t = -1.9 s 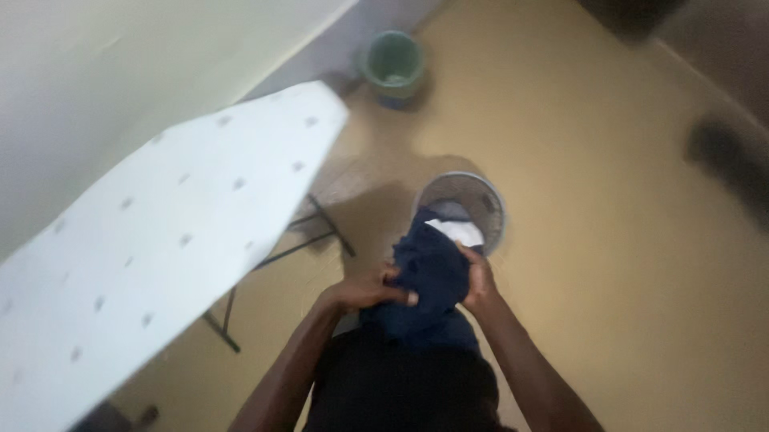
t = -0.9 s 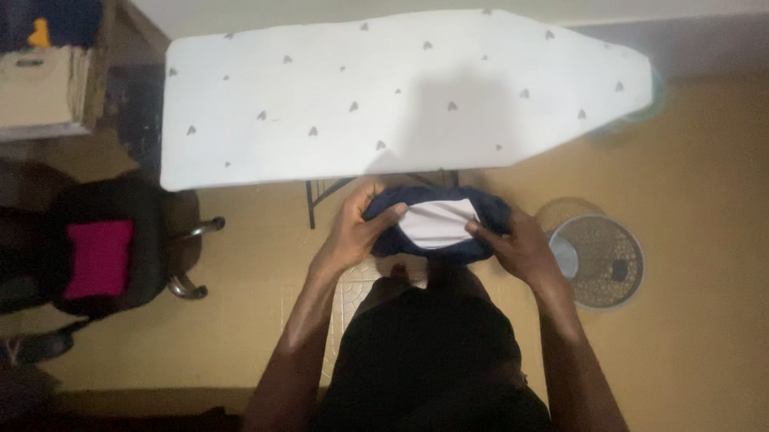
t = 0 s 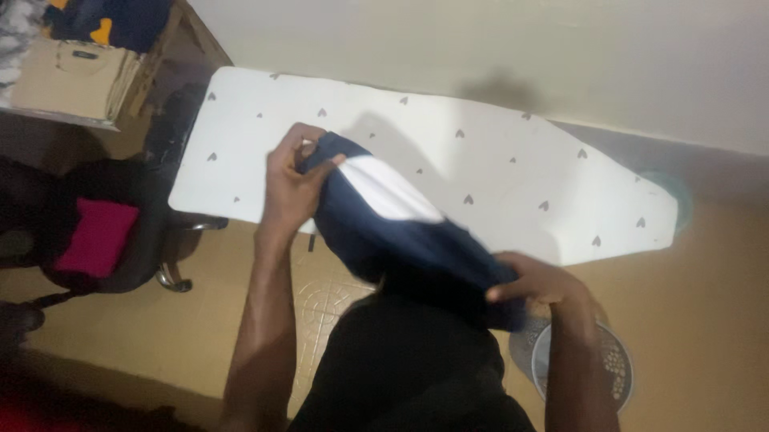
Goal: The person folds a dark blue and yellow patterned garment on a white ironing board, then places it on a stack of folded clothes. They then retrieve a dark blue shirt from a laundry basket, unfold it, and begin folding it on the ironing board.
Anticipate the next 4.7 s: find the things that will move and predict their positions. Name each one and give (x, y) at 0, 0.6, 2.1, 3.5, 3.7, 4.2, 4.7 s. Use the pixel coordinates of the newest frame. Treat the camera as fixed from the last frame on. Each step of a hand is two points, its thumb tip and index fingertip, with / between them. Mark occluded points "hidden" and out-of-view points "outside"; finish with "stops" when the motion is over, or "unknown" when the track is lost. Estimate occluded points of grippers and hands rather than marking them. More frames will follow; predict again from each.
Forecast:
dark blue shirt with white patch: (406, 238) (429, 254) (447, 177) (417, 189) (411, 186) (432, 209) (397, 194)
left hand: (339, 157)/(333, 143) (302, 168)/(322, 147) (326, 191)/(310, 172) (421, 230)/(430, 220) (394, 188)/(399, 171) (426, 183)/(422, 195) (474, 185)/(477, 203)
right hand: (493, 299)/(483, 266) (582, 300)/(555, 268) (567, 216)/(562, 211) (425, 194)/(442, 191) (426, 187)/(421, 189) (477, 194)/(471, 191) (447, 202)/(437, 204)

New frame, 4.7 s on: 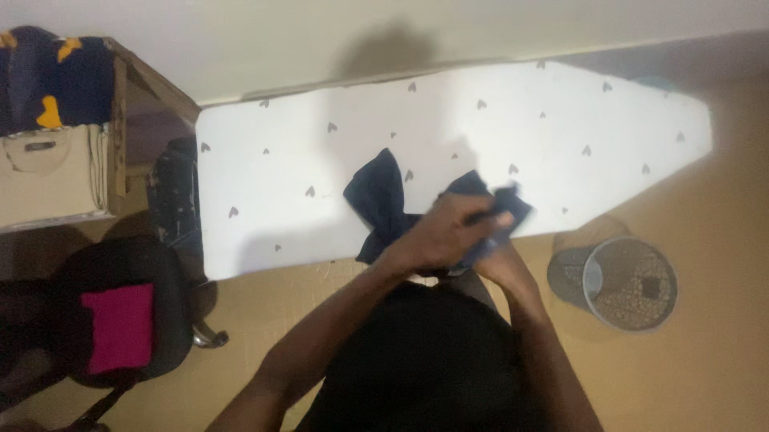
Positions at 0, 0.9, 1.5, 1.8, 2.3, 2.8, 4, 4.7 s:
dark blue shirt with white patch: (415, 222) (455, 225) (410, 224) (412, 241) (449, 238) (418, 237) (451, 235) (435, 229)
left hand: (502, 218)/(503, 233) (452, 170)/(446, 165) (401, 180)/(400, 174) (434, 228)/(422, 212) (378, 223)/(377, 219) (397, 201)/(413, 207) (411, 222)/(406, 220) (407, 213)/(428, 209)
right hand: (466, 223)/(456, 225) (476, 251)/(474, 239) (551, 206)/(578, 174) (453, 229)/(446, 226) (518, 223)/(510, 232) (494, 230)/(491, 221) (489, 227)/(484, 206) (495, 236)/(488, 236)

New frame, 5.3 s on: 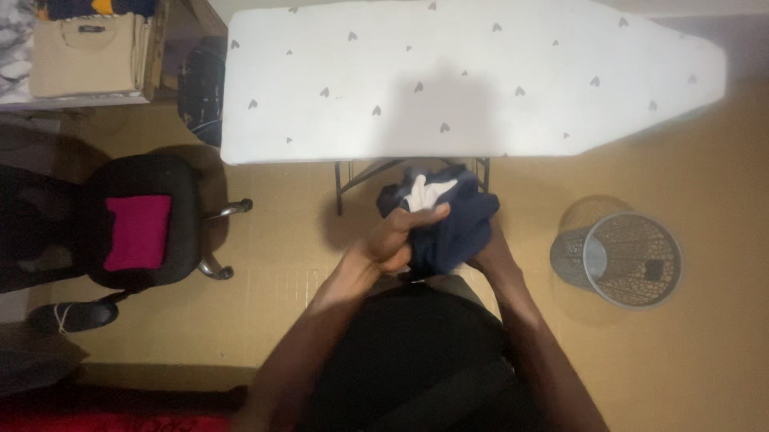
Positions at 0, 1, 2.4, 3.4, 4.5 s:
dark blue shirt with white patch: (449, 226) (439, 235) (478, 201) (463, 199) (515, 183)
left hand: (442, 207)/(461, 199) (434, 217)/(444, 197) (437, 212)/(438, 185) (474, 264)/(482, 240) (365, 145)/(343, 137)
right hand: (445, 209)/(439, 209) (443, 212)/(441, 201) (474, 186)/(480, 170) (445, 197)/(450, 170) (688, 176)/(690, 176)

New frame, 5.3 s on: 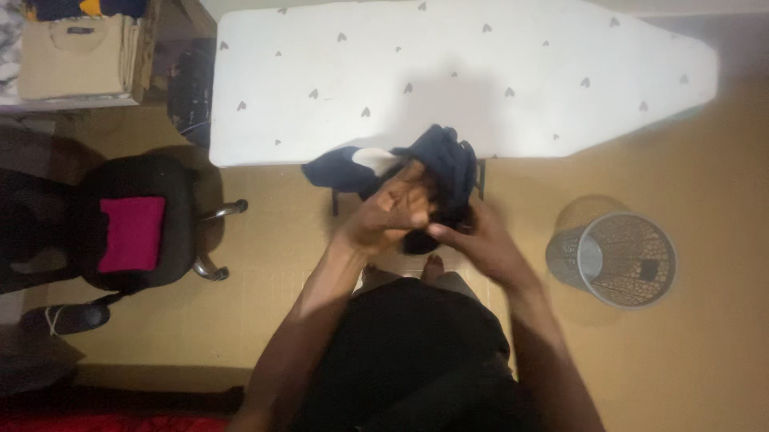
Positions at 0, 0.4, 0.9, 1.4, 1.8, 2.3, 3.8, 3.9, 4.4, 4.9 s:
dark blue shirt with white patch: (427, 170) (456, 195) (462, 231) (450, 243) (467, 234) (409, 195) (491, 166) (488, 160) (472, 142) (464, 142)
left hand: (417, 223)/(428, 167) (402, 194)/(387, 166) (372, 186)/(360, 191) (428, 239)/(443, 216) (461, 228)/(480, 208) (357, 154)/(362, 125) (357, 170)/(332, 163) (365, 162)/(332, 174) (314, 152)/(313, 131) (295, 165)/(314, 149)
right hand: (438, 224)/(450, 190) (535, 170)/(543, 177) (516, 218)/(515, 214) (443, 228)/(442, 220) (480, 201)/(465, 196) (469, 250)/(445, 234) (571, 221)/(579, 207) (588, 201)/(622, 188) (612, 178)/(610, 186) (583, 206)/(592, 194)

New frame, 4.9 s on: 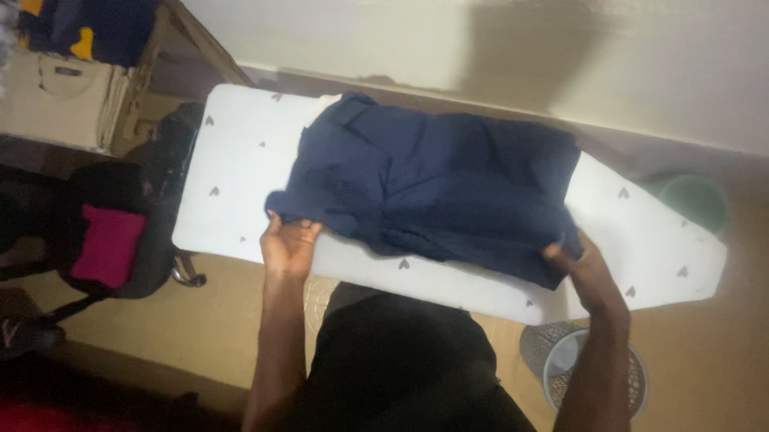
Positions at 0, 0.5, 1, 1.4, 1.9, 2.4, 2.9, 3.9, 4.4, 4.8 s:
dark blue shirt with white patch: (433, 186) (434, 188) (440, 173) (464, 38) (434, 196) (439, 195) (446, 196) (445, 202) (431, 197) (438, 199)
left hand: (270, 210)/(290, 195) (303, 240)/(290, 231) (312, 202)/(308, 192) (193, 28)/(200, 9) (284, 235)/(279, 239) (288, 189)/(286, 174) (288, 209)/(269, 208) (301, 199)/(272, 207) (251, 189)/(241, 177) (299, 234)/(282, 228)
right hand: (546, 244)/(555, 233) (549, 262)/(560, 255) (576, 211)/(576, 220) (749, 121)/(722, 108) (592, 238)/(585, 246) (595, 221)/(608, 218) (617, 250)/(627, 246) (589, 263)/(600, 264) (607, 243)/(604, 236) (590, 258)/(598, 257)

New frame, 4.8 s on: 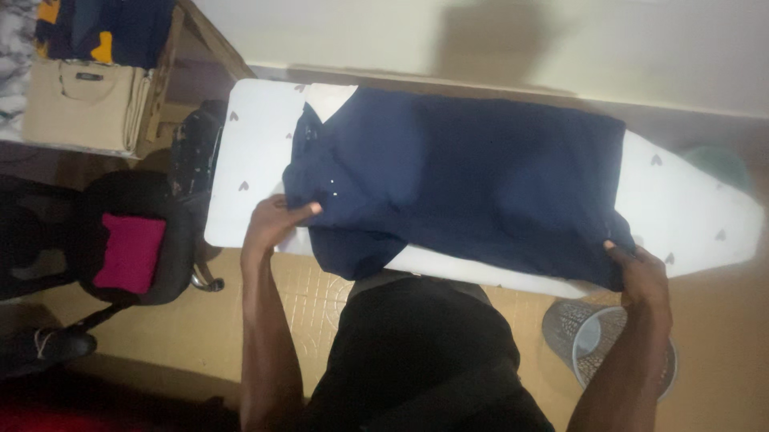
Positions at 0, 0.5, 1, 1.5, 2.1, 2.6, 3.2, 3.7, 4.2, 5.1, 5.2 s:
dark blue shirt with white patch: (459, 182) (458, 182) (462, 179) (475, 186) (519, 231) (534, 203) (417, 168) (430, 188) (439, 159) (467, 186) (467, 186)
left hand: (317, 211)/(300, 206) (319, 200)/(290, 195) (413, 196)/(391, 164) (427, 260)/(444, 238) (414, 220)/(440, 208) (461, 293)/(465, 251) (332, 203)/(344, 198) (379, 235)/(382, 225) (266, 135)/(290, 112) (324, 207)/(327, 214) (319, 203)/(329, 208)
right hand: (610, 248)/(618, 248) (621, 221)/(613, 208) (446, 244)/(452, 242) (524, 220)/(505, 199) (539, 211)/(515, 195) (525, 189)/(521, 184) (520, 209)/(522, 206) (561, 188)/(523, 175) (653, 181)/(646, 158) (610, 240)/(611, 234) (610, 237)/(611, 233)

